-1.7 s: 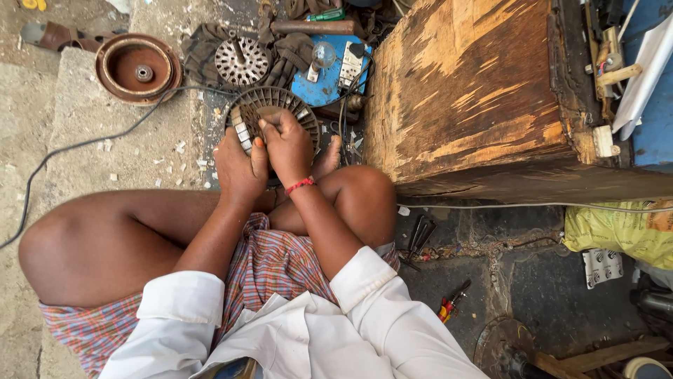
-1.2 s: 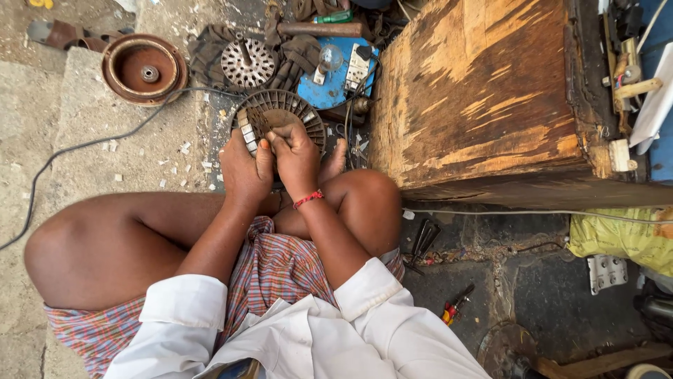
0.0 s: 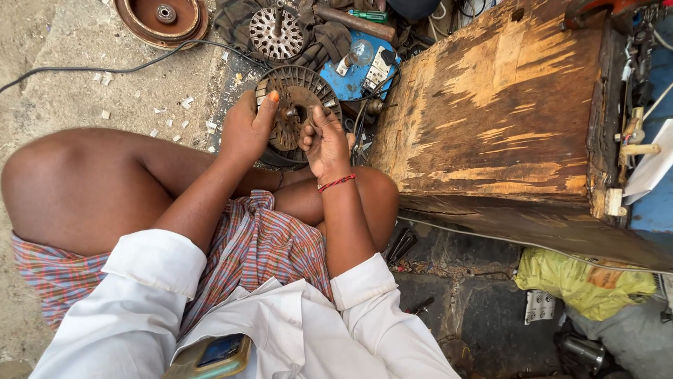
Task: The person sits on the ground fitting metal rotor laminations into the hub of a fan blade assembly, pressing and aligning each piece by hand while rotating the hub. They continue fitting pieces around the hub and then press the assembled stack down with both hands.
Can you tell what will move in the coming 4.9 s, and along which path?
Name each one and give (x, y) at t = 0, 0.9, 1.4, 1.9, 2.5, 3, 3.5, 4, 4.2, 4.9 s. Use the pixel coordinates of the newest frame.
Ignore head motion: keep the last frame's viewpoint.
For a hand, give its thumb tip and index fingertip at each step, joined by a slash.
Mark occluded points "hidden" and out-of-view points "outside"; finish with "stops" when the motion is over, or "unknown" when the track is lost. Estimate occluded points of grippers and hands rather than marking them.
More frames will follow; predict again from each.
rusty slotted motor stator with shaft: (282, 117) (289, 105) (280, 114) stops
thin metal scraping tool: (313, 124) (339, 118) (299, 118) (300, 118) (299, 126) hidden hidden hidden hidden hidden
left hand: (274, 95)/(260, 110) (290, 95)/(279, 86) (276, 116)/(267, 110) (277, 114)/(269, 111) (289, 120)/(279, 111) (291, 126)/(280, 114) (287, 124)/(277, 116) (288, 126)/(276, 117) stops
right hand: (319, 108)/(314, 111) (352, 102)/(335, 108) (295, 118)/(299, 114) (298, 118)/(299, 117) (297, 123)/(301, 122) (294, 118)/(300, 119) stops

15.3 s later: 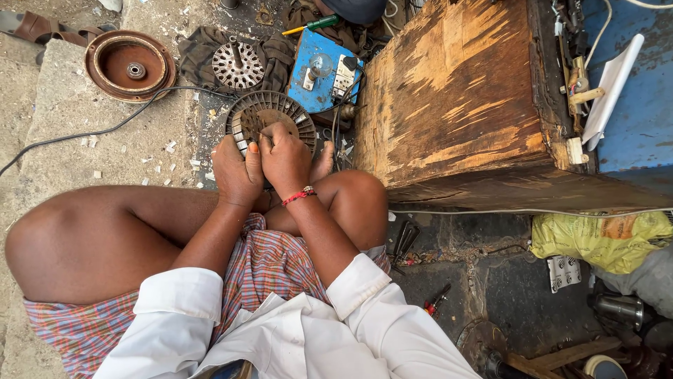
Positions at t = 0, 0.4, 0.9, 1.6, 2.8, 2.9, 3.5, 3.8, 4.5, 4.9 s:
rusty slotted motor stator with shaft: (248, 137) (248, 137) (251, 136) (256, 137) (258, 136) (259, 136) (255, 145) (252, 143) (245, 137) (225, 144)
thin metal scraping tool: hidden hidden hidden hidden hidden hidden (280, 138) (271, 140) (262, 134) (242, 142)
left hand: (256, 142)/(242, 148) (256, 144)/(243, 149) (261, 145)/(247, 147) (266, 150)/(248, 150) (266, 150)/(250, 150) (266, 148)/(249, 149) (254, 150)/(240, 149) (250, 148)/(238, 145) (243, 144)/(234, 141) (211, 128)/(206, 134)
right hand: (262, 135)/(265, 133) (262, 133)/(266, 131) (265, 133)/(269, 131) (270, 133)/(274, 132) (270, 135)/(274, 135) (271, 140)/(275, 140) (278, 138)/(277, 136) (270, 140)/(266, 141) (258, 136)/(256, 136) (234, 144)/(233, 146)

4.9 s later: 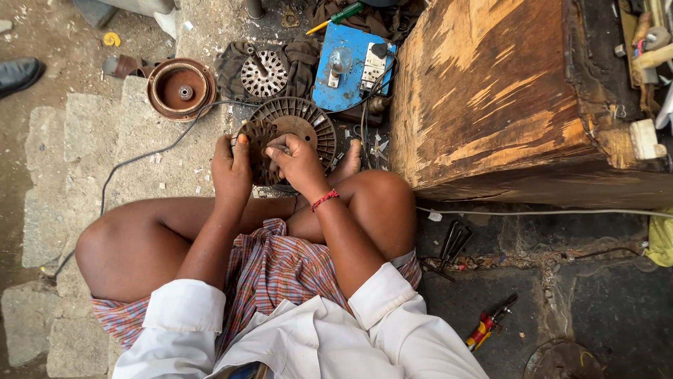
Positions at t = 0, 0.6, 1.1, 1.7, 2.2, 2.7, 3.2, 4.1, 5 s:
rusty slotted motor stator with shaft: (259, 151) (247, 147) (252, 160) (266, 180) (278, 155) (283, 147) (284, 149) stops
thin metal scraping tool: (277, 146) (334, 129) (339, 131) (358, 126) (308, 152) (309, 150) (307, 151) (303, 162) (300, 152)
left hand: (243, 137)/(242, 142) (238, 125)/(230, 131) (233, 144)/(235, 151) (230, 184)/(243, 175) (267, 157)/(269, 153) (280, 153)/(277, 145) (281, 151)/(274, 140) (278, 154)/(275, 145) (279, 156)/(275, 146)
right hand: (268, 150)/(269, 151) (341, 117)/(332, 119) (348, 117)/(341, 117) (364, 123)/(358, 119) (302, 156)/(307, 152) (304, 151)/(306, 150) (302, 152)/(303, 149) (297, 160)/(300, 155) (296, 150)/(300, 149)

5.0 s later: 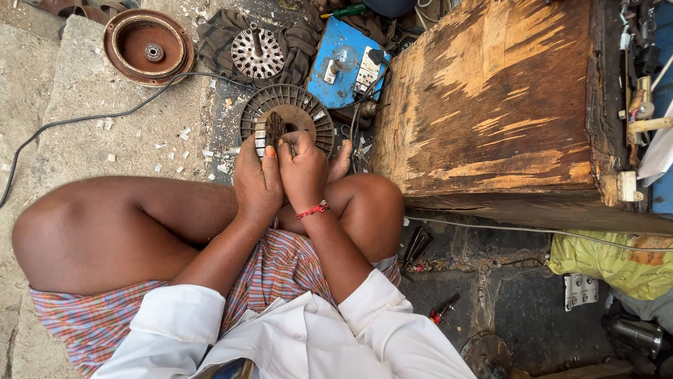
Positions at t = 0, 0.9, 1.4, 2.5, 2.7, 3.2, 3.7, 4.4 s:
left hand: (269, 147)/(262, 134) (250, 146)/(246, 133) (260, 149)/(252, 133) (273, 147)/(264, 134) (278, 150)/(271, 138) (277, 148)/(270, 135) (272, 147)/(264, 135) (241, 139)/(241, 128)

